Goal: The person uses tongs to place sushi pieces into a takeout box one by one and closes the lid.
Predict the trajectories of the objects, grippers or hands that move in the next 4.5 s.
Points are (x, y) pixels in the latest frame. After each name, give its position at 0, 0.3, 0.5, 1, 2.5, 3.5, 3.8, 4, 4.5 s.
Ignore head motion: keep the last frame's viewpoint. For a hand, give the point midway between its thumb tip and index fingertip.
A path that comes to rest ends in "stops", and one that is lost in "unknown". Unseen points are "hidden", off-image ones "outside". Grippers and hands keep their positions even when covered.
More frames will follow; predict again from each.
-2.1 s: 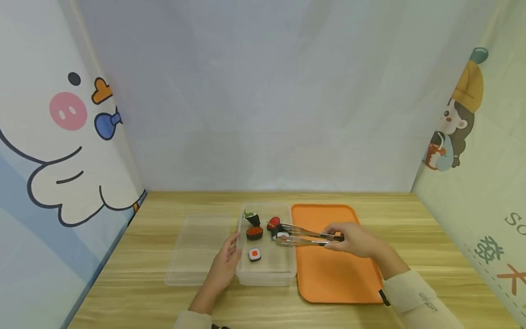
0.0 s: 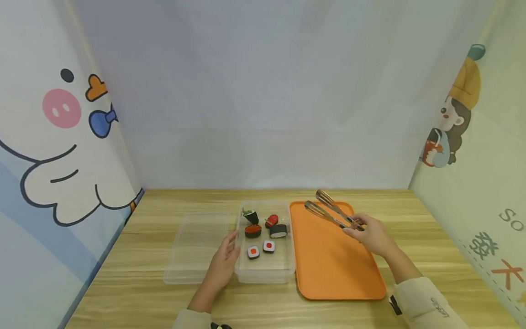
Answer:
metal tongs with black grips: (337, 213) (357, 207) (365, 208) (379, 212) (377, 229) (383, 235) stops
right hand: (338, 220) (352, 216) (361, 216) (372, 221) (370, 229) (339, 206) (298, 204) (275, 206) (231, 224)

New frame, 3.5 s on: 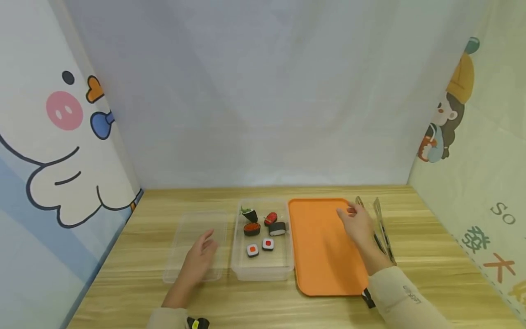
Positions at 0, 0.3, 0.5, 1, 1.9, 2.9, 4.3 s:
clear plastic lid: (196, 246) (196, 246) (196, 246) (200, 246) (200, 247) (200, 246) (187, 232)
left hand: (215, 230) (198, 229) (192, 229) (184, 232) (180, 235) (181, 239) (165, 233)
right hand: (334, 203) (294, 202) (272, 205) (228, 223) (211, 245) (218, 242) (212, 234)

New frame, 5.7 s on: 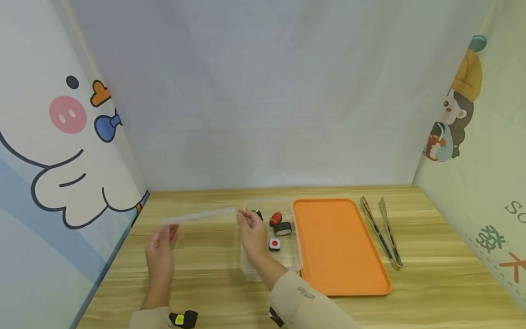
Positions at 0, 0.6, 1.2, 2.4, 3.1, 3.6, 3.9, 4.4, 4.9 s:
clear plastic lid: (204, 217) (211, 220) (245, 221) (269, 234) stops
left hand: (174, 221) (177, 223) (220, 225) (250, 238) (250, 240) (251, 241) (251, 237) (250, 223) (251, 223)
right hand: (237, 209) (240, 207) (264, 216) (285, 233) (283, 235) (283, 236) (283, 231) (280, 219) (279, 218)

